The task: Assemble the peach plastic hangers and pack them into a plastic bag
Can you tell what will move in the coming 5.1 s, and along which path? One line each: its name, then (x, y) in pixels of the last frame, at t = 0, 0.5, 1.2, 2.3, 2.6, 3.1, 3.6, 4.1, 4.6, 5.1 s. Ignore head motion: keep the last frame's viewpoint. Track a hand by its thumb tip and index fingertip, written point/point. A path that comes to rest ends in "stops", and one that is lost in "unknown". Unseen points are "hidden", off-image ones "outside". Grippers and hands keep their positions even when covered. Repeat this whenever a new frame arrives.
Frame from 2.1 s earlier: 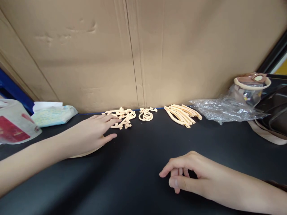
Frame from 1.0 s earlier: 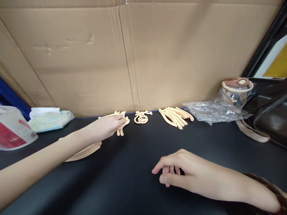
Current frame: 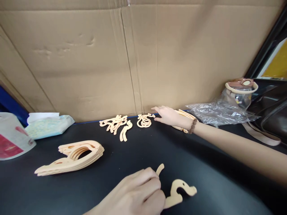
peach notched hanger end piece: (144, 144) (159, 177) stops
peach hanger hook: hidden (150, 116) (155, 110) (148, 161) stops
peach curved hanger arm: hidden hidden hidden hidden hidden (173, 133) (141, 168) (133, 142) (131, 150) (128, 146)
peach curved hanger arm: hidden hidden hidden hidden hidden (164, 123) (152, 160) (166, 141) (167, 132) (160, 137)
right hand: (155, 118)/(151, 111) (156, 114)/(158, 114) (159, 116)/(163, 118) (171, 127)/(169, 118) (165, 121)/(168, 116) (166, 124)/(163, 119) (148, 155)/(143, 151) (162, 135)/(157, 132) (164, 141)/(158, 130) (162, 139)/(161, 142)

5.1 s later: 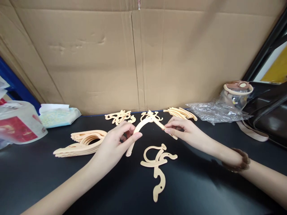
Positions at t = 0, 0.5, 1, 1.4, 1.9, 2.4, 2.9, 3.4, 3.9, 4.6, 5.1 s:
peach hanger hook: (151, 147) (151, 147) (151, 147) (153, 143) (167, 121) (169, 127) (168, 130) (165, 135) (159, 127) (146, 123) (147, 125)
peach curved hanger arm: (135, 133) (138, 130) (141, 142) (141, 143) (140, 147) (140, 150) (139, 156) (131, 158) (133, 158) (128, 157) (128, 159)
peach curved hanger arm: (163, 127) (162, 135) (161, 136) (158, 135) (158, 135) (158, 135) (158, 135) (158, 135) (160, 137) (160, 138) (160, 142)
left hand: (142, 132)/(132, 141) (135, 134)/(137, 135) (141, 142)/(143, 140) (139, 145)/(143, 146) (137, 149)/(142, 147) (150, 147)/(146, 153) (153, 155)/(150, 162) (154, 166)/(151, 168) (149, 151)/(155, 144) (144, 135)/(149, 138) (148, 141)/(152, 141)
right hand: (165, 129)/(163, 133) (170, 134)/(168, 137) (164, 144)/(160, 140) (164, 143)/(165, 144) (162, 135)/(166, 139) (161, 143)/(160, 143) (161, 147)/(161, 149) (158, 157)/(162, 157) (160, 144)/(158, 144) (162, 140)/(161, 139) (163, 144)/(161, 141)

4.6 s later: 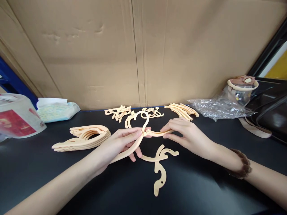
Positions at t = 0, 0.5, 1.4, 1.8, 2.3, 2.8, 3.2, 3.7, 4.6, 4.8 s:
peach notched hanger end piece: (161, 156) (161, 156) (161, 156) (161, 156) (165, 153) (144, 134) (143, 138) (145, 140) hidden hidden
peach hanger hook: (147, 118) (148, 119) (157, 103) (186, 103) (201, 97) (198, 99) (191, 102) (189, 105) (188, 106) (186, 111)
peach curved hanger arm: (128, 152) (128, 154) (141, 124) (162, 137) (169, 123) (168, 126) (164, 132) (163, 137) (162, 142) (163, 142)
peach curved hanger arm: (161, 134) (161, 137) (168, 121) (216, 143) (224, 132) (224, 132) (213, 134) (211, 139) (213, 139) (214, 140)
left hand: (144, 130)/(150, 133) (148, 136)/(153, 136) (137, 129)/(135, 135) (158, 140)/(158, 139) (174, 157)/(170, 152) (156, 133)/(145, 139) (153, 139)/(140, 143) (153, 142)/(143, 146) (151, 145)/(143, 150) (153, 145)/(150, 138)
right hand: (163, 136)/(162, 135) (164, 139)/(162, 137) (171, 121)/(171, 120) (167, 139)/(155, 128) (171, 125)/(166, 120) (171, 129)/(165, 125) (167, 136)/(160, 131) (167, 141)/(160, 137) (167, 144)/(159, 139) (166, 146)/(159, 141)

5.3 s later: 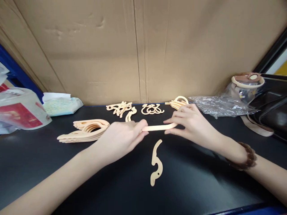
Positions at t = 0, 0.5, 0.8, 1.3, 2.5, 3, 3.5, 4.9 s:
peach notched hanger end piece: hidden (136, 121) (146, 127) hidden hidden hidden hidden (96, 168)
peach hanger hook: (185, 100) (177, 103) (173, 106) (170, 106) (147, 129) (142, 128) hidden (111, 148)
peach curved hanger arm: (160, 128) (158, 127) (155, 139) (157, 136) (142, 145) (137, 146) (139, 149) (100, 170)
peach curved hanger arm: hidden hidden hidden (188, 119) (172, 131) (166, 131) (162, 138) (161, 132)
left hand: (145, 132)/(141, 133) (131, 124)/(152, 116) (154, 142)/(157, 117) (151, 140)/(166, 134) (157, 156)/(142, 131) (152, 152)/(136, 133) (153, 151)/(142, 151) (155, 143)/(161, 135)
right hand: (166, 130)/(165, 124) (172, 123)/(169, 116) (166, 130)/(164, 112) (165, 130)/(167, 120) (170, 123)/(168, 114) (170, 132)/(169, 125) (159, 143)/(161, 134) (167, 147)/(160, 150)

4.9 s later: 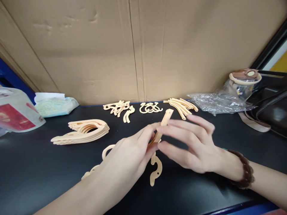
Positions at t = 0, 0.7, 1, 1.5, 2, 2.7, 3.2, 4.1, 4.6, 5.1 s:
peach notched hanger end piece: (92, 171) (80, 172) (74, 172) (69, 169) (67, 170) (69, 168) (72, 169) (72, 174) (73, 167) (73, 170)
peach notched hanger end piece: (155, 159) (159, 148) (170, 122) (167, 132) (169, 137) (173, 139) (174, 141) (175, 144) (175, 147) (175, 150)
peach hanger hook: (108, 149) (87, 156) (98, 153) (98, 154) (110, 143) (114, 140) (118, 138) (121, 134) (123, 132) (119, 130)
peach curved hanger arm: (96, 173) (81, 178) (74, 180) (72, 180) (76, 181) (79, 178) (83, 177) (82, 181) (84, 175) (77, 177)
peach curved hanger arm: (160, 131) (140, 133) (143, 141) (146, 144) (147, 148) (147, 149) (150, 151) (150, 152) (150, 153) (151, 155)
left hand: (153, 142)/(160, 134) (143, 145)/(147, 125) (151, 145)/(151, 144) (156, 139)/(160, 133) (157, 144)/(161, 143) (159, 146)/(163, 146) (161, 148)/(164, 149) (162, 147)/(166, 151) (163, 150)/(166, 153) (166, 153)/(166, 158)
right hand: (166, 147)/(159, 150) (161, 151)/(162, 154) (166, 124)/(168, 126) (162, 135)/(162, 136) (164, 141)/(168, 144) (166, 145)/(168, 147) (167, 149)/(172, 151) (166, 151)/(179, 153) (168, 155)/(180, 156) (167, 159)/(173, 167)

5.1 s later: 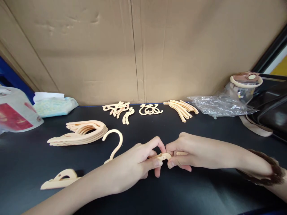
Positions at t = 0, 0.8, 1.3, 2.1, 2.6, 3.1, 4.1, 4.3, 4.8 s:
peach notched hanger end piece: (68, 174) (61, 186) (64, 185) (59, 172) (97, 147) (126, 129) (143, 136) (143, 136) (141, 136)
peach notched hanger end piece: (175, 154) (175, 153) (176, 148) (148, 151) (158, 131) (174, 117) (150, 125) stops
peach hanger hook: (118, 133) (92, 154) (92, 157) (93, 162) (113, 140) (165, 119) (157, 128) (156, 127) (155, 129)
peach curved hanger arm: (72, 182) (72, 190) (75, 182) (73, 173) (99, 150) (136, 135) (154, 144) (153, 144) (152, 147)
peach curved hanger arm: (150, 159) (151, 160) (151, 157) (143, 157) (150, 140) (169, 127) (159, 124) stops
left hand: (165, 158)/(165, 163) (163, 156)/(161, 162) (156, 155)/(159, 162) (162, 155)/(162, 159) (154, 136)/(154, 113) (131, 111)/(134, 106) (150, 135)/(147, 138) (151, 136)/(148, 138) (153, 139)/(146, 144)
right hand: (166, 164)/(172, 172) (169, 159)/(177, 164) (171, 153)/(176, 150) (164, 155)/(164, 154) (175, 132)/(174, 134) (183, 113)/(180, 115) (167, 127)/(163, 128) (164, 133)/(162, 130) (161, 141)/(158, 133)

